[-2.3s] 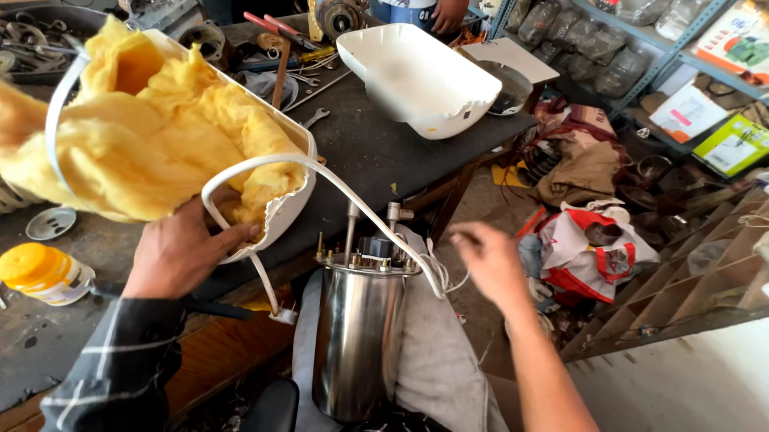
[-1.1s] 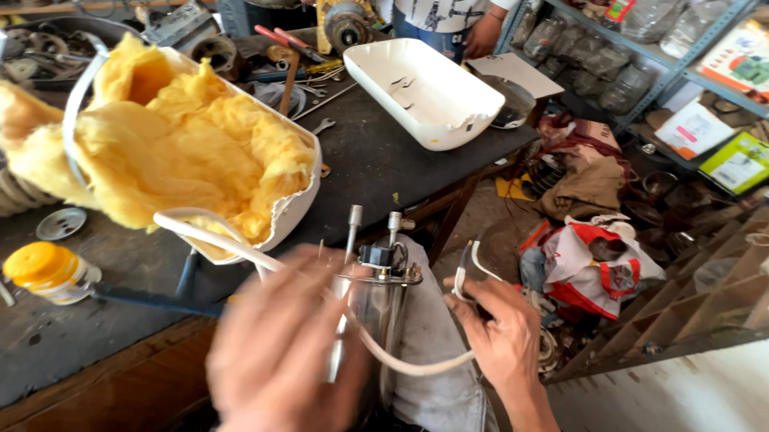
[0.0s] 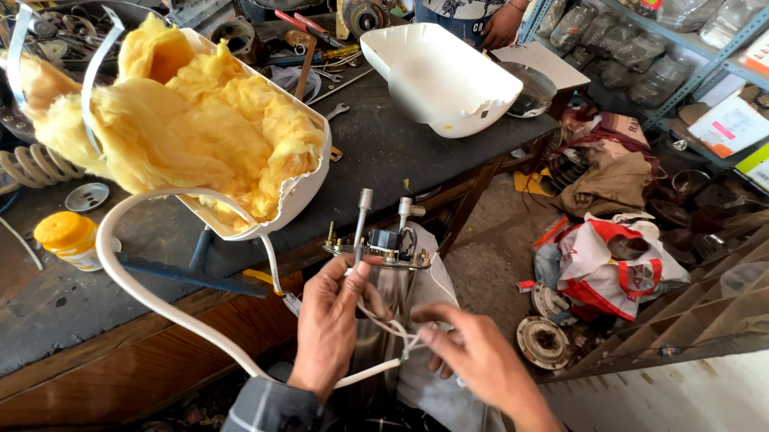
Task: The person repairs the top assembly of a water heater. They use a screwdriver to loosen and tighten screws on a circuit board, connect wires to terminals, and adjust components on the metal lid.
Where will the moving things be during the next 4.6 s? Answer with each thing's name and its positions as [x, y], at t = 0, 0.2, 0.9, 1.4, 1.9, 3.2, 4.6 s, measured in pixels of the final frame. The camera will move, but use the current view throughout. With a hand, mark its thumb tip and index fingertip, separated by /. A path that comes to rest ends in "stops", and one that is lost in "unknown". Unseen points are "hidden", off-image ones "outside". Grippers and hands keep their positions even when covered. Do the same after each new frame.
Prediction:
steel water heater tank with bolted lid: [382, 300] [378, 311] [379, 306] [385, 299] [401, 293] hidden [343, 262]
white power cord with wire ends: [130, 288] [116, 289] [117, 298] [112, 309] [110, 323] hidden [88, 268]
left hand: [365, 264]/[383, 266] [355, 252]/[361, 235] [350, 270]/[329, 226] [364, 277]/[337, 222] [378, 307]/[355, 240] unknown
right hand: [421, 331]/[410, 316] [483, 265]/[462, 237] [414, 203]/[412, 205] [435, 216]/[431, 206] [459, 234]/[456, 220] [361, 81]/[364, 80] [352, 32]/[359, 15]

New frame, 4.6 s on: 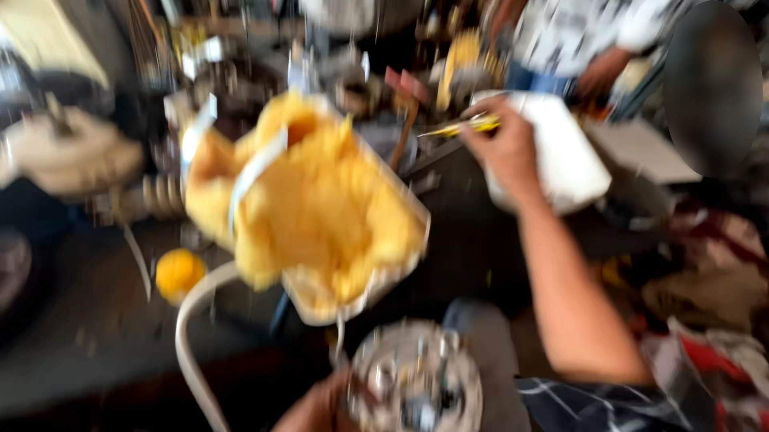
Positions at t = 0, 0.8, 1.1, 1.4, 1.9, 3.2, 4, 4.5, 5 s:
steel water heater tank with bolted lid: [415, 382] outside outside outside outside outside outside stops
white power cord with wire ends: [184, 336] [192, 390] [192, 398] [192, 396] [197, 393] [196, 391] [194, 398] [191, 395] [195, 391]
yellow-handled screwdriver: [469, 126] outside outside outside outside outside outside outside outside
left hand: outside/[373, 404] outside outside outside outside outside outside/[378, 377] outside/[384, 384] outside/[369, 374]
right hand: [463, 136]/[473, 122] outside/[486, 413] outside/[465, 415] outside/[463, 386] outside/[438, 405] outside/[443, 421] outside/[451, 420] outside/[455, 420] outside/[458, 425]

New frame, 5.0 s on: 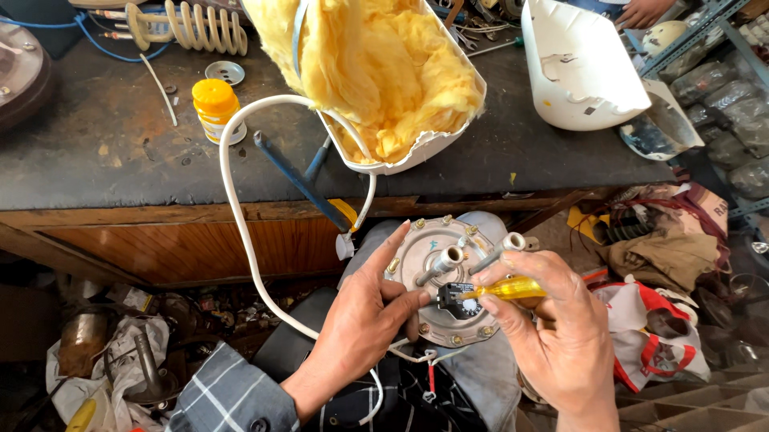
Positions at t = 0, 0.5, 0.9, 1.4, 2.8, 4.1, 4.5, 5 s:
yellow-handled screwdriver: [505, 289] [506, 294] [504, 297] [509, 290] [508, 279] [497, 322] stops
left hand: [425, 298]/[404, 222] [425, 302]/[408, 225] [429, 304]/[417, 225] [415, 313]/[426, 238] [424, 322]/[427, 252] [427, 321]/[434, 258] [429, 321]/[432, 262] [428, 320]/[441, 258]
right hand: [486, 301]/[513, 252] [486, 305]/[511, 256] [486, 306]/[511, 257] [490, 301]/[519, 252] [488, 296]/[502, 235] [469, 334]/[470, 285] stops

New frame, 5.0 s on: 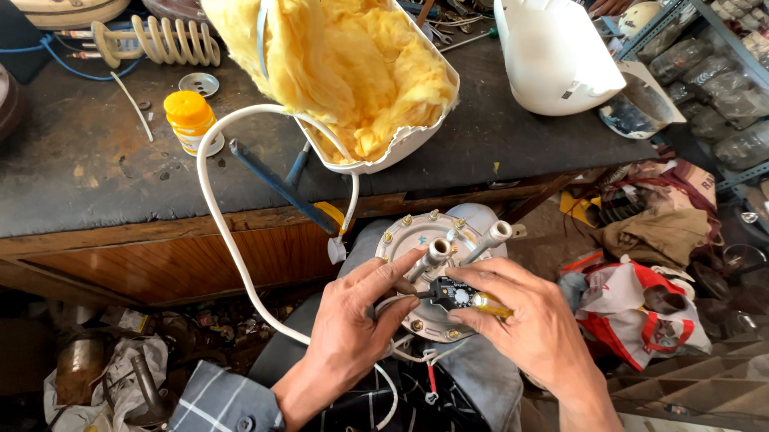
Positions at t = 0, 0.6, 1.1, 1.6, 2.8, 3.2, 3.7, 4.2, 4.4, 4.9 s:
yellow-handled screwdriver: [485, 304] [497, 299] [553, 267] [533, 283] [523, 279] [520, 282] [540, 304] [504, 315] stops
left hand: [415, 307]/[422, 245] [425, 304]/[422, 243] [429, 312]/[427, 255] [429, 314]/[426, 255] [428, 314]/[425, 253] [430, 314]/[426, 252] [432, 318]/[431, 257] [432, 313]/[450, 265] [432, 312]/[454, 260] [431, 307]/[438, 239]
right hand: [454, 317]/[452, 270] [459, 313]/[460, 267] [553, 276]/[581, 238] [527, 292]/[550, 252] [511, 290]/[536, 239] [500, 294]/[528, 240] [498, 306]/[503, 263] [468, 326]/[474, 279] stops

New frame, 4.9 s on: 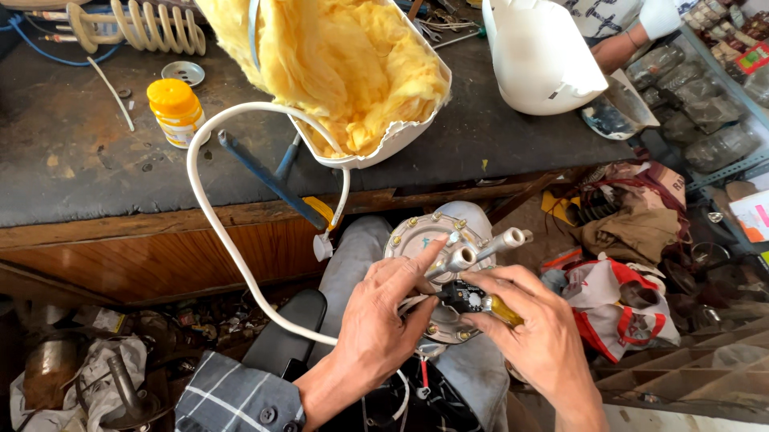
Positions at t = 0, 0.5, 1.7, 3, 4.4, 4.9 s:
steel water heater tank with bolted lid: [442, 274] [434, 269] [403, 270] [417, 267] [464, 273] [463, 273]
white power cord with wire ends: [202, 203] [200, 208] [206, 215] [200, 201] [215, 173] [213, 173]
yellow-handled screwdriver: [502, 310] [509, 297] [536, 300] [533, 307] [606, 295] [578, 295]
left hand: [430, 304]/[441, 236] [428, 300]/[441, 231] [458, 304]/[476, 231] [469, 297]/[484, 235] [465, 308]/[471, 253] [465, 309]/[471, 254]
right hand: [467, 321]/[467, 273] [473, 309]/[473, 264] [501, 307]/[504, 268] [494, 314]/[502, 271] [587, 292]/[639, 270] [560, 298]/[601, 273]

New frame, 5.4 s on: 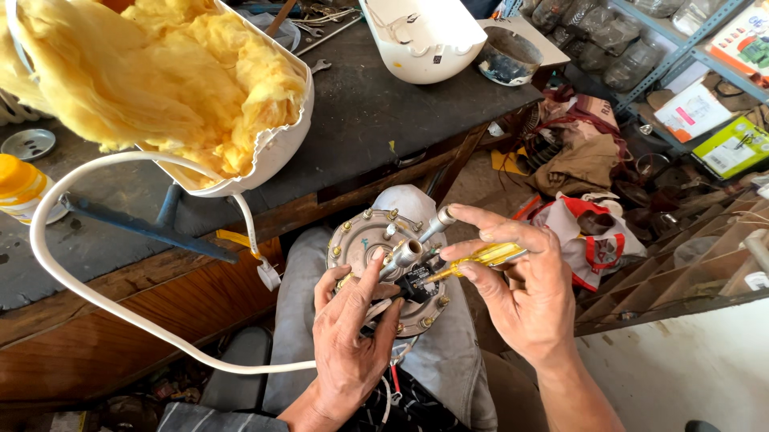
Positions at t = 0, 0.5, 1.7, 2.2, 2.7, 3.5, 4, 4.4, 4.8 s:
steel water heater tank with bolted lid: [380, 272] [379, 274] [378, 274] [377, 277] [376, 277] [371, 279] [370, 277] [373, 278] [365, 279]
white power cord with wire ends: [53, 268] [51, 268] [45, 269] [43, 271] [34, 271] [36, 278] [36, 276] [39, 277] [26, 278]
yellow-handled screwdriver: [481, 258] [474, 252] [472, 251] [466, 246] [473, 246] [472, 253] [471, 253] [472, 241] [504, 249]
left hand: [398, 304]/[378, 251] [399, 303]/[381, 252] [404, 306]/[383, 250] [403, 305]/[385, 249] [408, 306]/[395, 251] [406, 306]/[394, 250] [408, 306]/[396, 248] [402, 308]/[383, 249] [366, 313]/[339, 245]
right hand: [467, 263]/[491, 233] [441, 257]/[474, 204] [457, 265]/[470, 209] [460, 256]/[461, 206] [468, 255]/[476, 210] [477, 263]/[477, 219] [479, 260]/[483, 219] [475, 248]/[482, 213] [490, 256]/[481, 230]

